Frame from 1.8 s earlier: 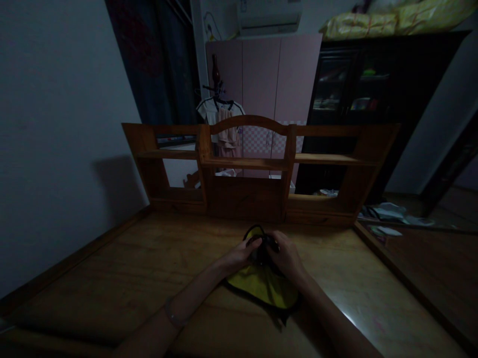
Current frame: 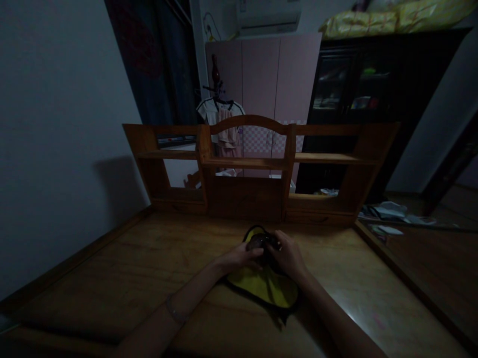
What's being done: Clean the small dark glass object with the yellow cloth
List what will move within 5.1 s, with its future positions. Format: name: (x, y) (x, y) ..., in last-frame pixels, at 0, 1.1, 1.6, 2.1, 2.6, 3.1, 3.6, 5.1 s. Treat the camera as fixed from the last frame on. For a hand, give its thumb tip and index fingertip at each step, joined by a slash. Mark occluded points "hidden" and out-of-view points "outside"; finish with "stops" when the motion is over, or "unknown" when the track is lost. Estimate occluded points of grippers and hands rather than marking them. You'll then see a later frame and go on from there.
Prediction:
small dark glass object: (258, 244) (259, 252) (260, 252) (259, 253) (258, 253) (258, 252) (257, 247) (249, 239)
left hand: (263, 251)/(269, 246) (258, 237)/(263, 259) (260, 240)/(266, 258) (258, 238)/(266, 252) (257, 238)/(266, 257) (257, 238)/(268, 252) (254, 233)/(263, 256) (243, 223)/(260, 238)
right hand: (270, 243)/(268, 240) (269, 245)/(261, 236) (269, 244)/(264, 239) (270, 244)/(262, 236) stops

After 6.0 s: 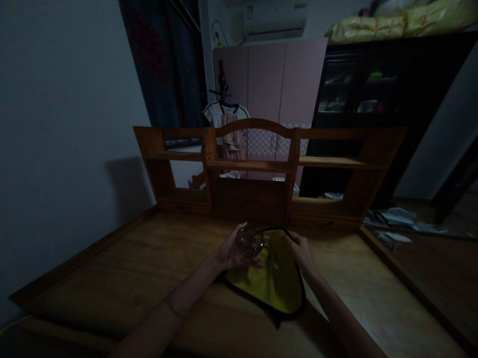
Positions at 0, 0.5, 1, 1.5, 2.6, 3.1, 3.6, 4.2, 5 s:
small dark glass object: (251, 242) (260, 254) (262, 255) (257, 252) stops
left hand: (245, 225)/(265, 240) (256, 234)/(272, 251) (258, 235)/(273, 252) (255, 231)/(272, 250) (260, 237)/(269, 259) (258, 236)/(266, 261) (256, 234)/(266, 261) (257, 235)/(268, 259) (254, 232)/(270, 255)
right hand: (283, 234)/(278, 232) (286, 230)/(280, 228) (277, 235)/(271, 239) (268, 245)/(269, 239) (271, 248)/(272, 253) (270, 248)/(264, 245) (271, 245)/(269, 242) stops

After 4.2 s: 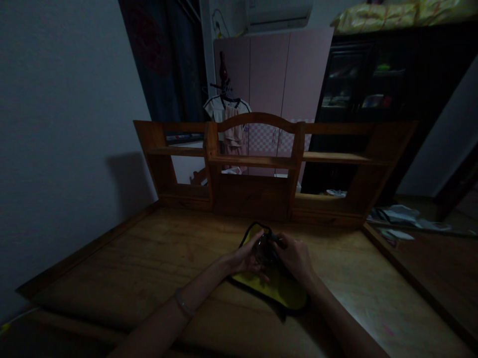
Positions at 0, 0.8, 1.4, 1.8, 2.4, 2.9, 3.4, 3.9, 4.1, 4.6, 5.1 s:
right hand: (275, 242)/(275, 241) (274, 240)/(272, 240) (273, 244)/(269, 234) (270, 244)/(269, 230) (272, 240)/(271, 234) (275, 240)/(269, 235) (277, 238)/(273, 238) (278, 238)/(274, 238) (276, 238)/(274, 238) (278, 235)/(277, 238) (281, 233)/(280, 233)

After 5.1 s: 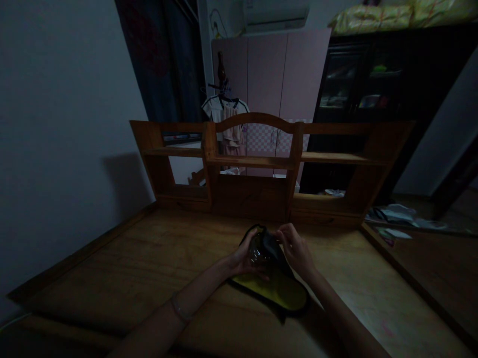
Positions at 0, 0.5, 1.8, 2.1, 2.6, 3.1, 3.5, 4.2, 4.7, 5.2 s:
small dark glass object: (259, 251) (259, 249) (266, 252) (271, 249) (262, 248) (263, 253) stops
left hand: (256, 230)/(273, 252) (255, 229)/(273, 251) (263, 238)/(271, 266) (264, 238)/(274, 256) (256, 231)/(270, 253) (260, 236)/(275, 260) (253, 230)/(270, 260) (258, 232)/(270, 258) (259, 234)/(267, 271) (258, 233)/(266, 269)
right hand: (280, 233)/(279, 234) (282, 232)/(280, 233) (274, 248)/(269, 245) (277, 244)/(274, 239) (275, 242)/(270, 237) (273, 251)/(267, 235) (274, 244)/(269, 238) (274, 248)/(266, 236) (272, 249)/(269, 241) (275, 246)/(267, 239)

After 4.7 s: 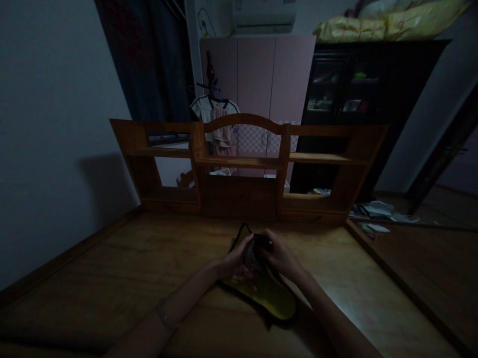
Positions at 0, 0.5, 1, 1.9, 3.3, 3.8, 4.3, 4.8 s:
left hand: (249, 234)/(258, 271) (248, 233)/(256, 269) (248, 233)/(258, 268) (250, 235)/(259, 271) (252, 239)/(262, 251) stops

